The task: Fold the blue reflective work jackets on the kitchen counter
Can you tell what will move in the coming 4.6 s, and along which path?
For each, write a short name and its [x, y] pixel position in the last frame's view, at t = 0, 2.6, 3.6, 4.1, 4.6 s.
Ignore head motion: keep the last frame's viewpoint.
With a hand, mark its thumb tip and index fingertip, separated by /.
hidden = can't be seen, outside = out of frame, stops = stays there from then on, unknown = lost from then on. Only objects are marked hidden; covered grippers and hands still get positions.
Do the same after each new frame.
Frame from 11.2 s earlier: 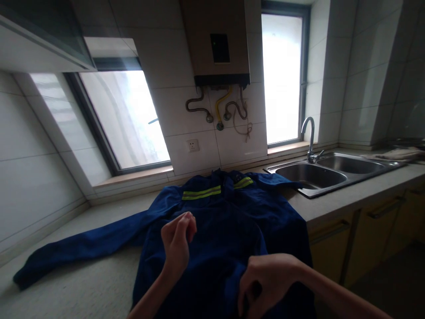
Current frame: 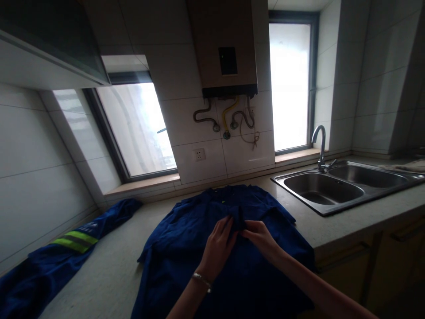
right hand: [239, 231]/[238, 232] [285, 259]/[280, 263] [293, 285]/[285, 288] [265, 260]/[254, 256] [261, 260]/[253, 250]

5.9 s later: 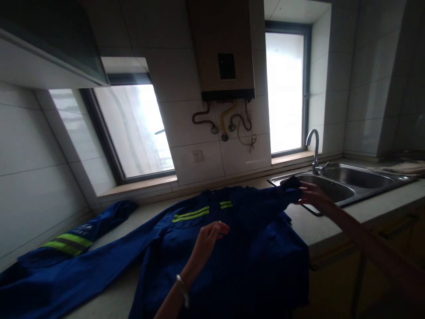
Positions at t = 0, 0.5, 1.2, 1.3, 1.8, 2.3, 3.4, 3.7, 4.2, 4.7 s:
left hand: [221, 222]/[228, 230] [200, 230]/[202, 232] [217, 242]/[215, 231] [224, 244]/[223, 232] [237, 244]/[236, 236] [256, 236]/[250, 221] [202, 241]/[199, 230] stops
right hand: [306, 182]/[298, 182] [335, 180]/[330, 184] [293, 213]/[293, 213] [279, 206]/[280, 208] [243, 210]/[243, 211] [241, 208]/[242, 208] [230, 204]/[229, 205] [193, 227]/[191, 227] [192, 227]/[192, 226] [194, 212]/[193, 217]

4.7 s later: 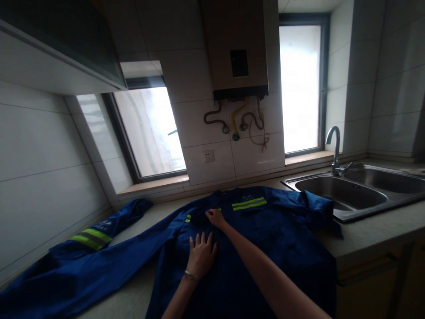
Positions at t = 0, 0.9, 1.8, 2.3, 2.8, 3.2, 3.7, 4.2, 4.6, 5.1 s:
blue reflective work jacket: [240, 251] [241, 252] [238, 245] [239, 246] [236, 246] [238, 248] [239, 256] [239, 258] [238, 257] [243, 261]
left hand: [216, 244]/[213, 232] [215, 242]/[213, 233] [221, 211]/[221, 211] [220, 212]/[223, 215] [204, 210]/[202, 203] [215, 217]/[216, 222] [242, 295]/[236, 299] [263, 262]/[254, 263] [260, 234]/[254, 242] outside/[272, 305]
right hand: [207, 212]/[206, 217] [228, 206]/[226, 207] [225, 208]/[221, 208] [227, 206]/[225, 208] [236, 197]/[234, 198] [234, 198]/[231, 199] [233, 207]/[231, 207] outside/[247, 302] outside/[268, 302] [282, 248]/[282, 248]

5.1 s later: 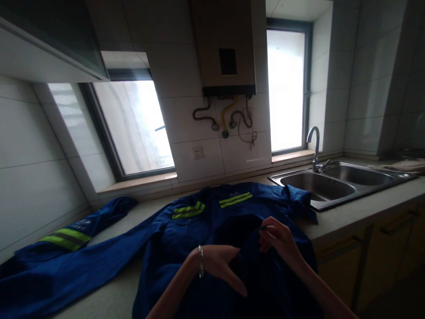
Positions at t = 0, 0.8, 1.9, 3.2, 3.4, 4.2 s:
blue reflective work jacket: [224, 245] [226, 248] [225, 244] [225, 222] [226, 220] [221, 223]
left hand: [246, 291]/[248, 280] [249, 266]/[246, 266] [203, 209]/[206, 212] unknown
right hand: [260, 230]/[260, 231] [253, 262]/[249, 254] [226, 198]/[223, 197] [218, 138]/[227, 136] [230, 128]/[239, 128] [214, 150]/[208, 139]

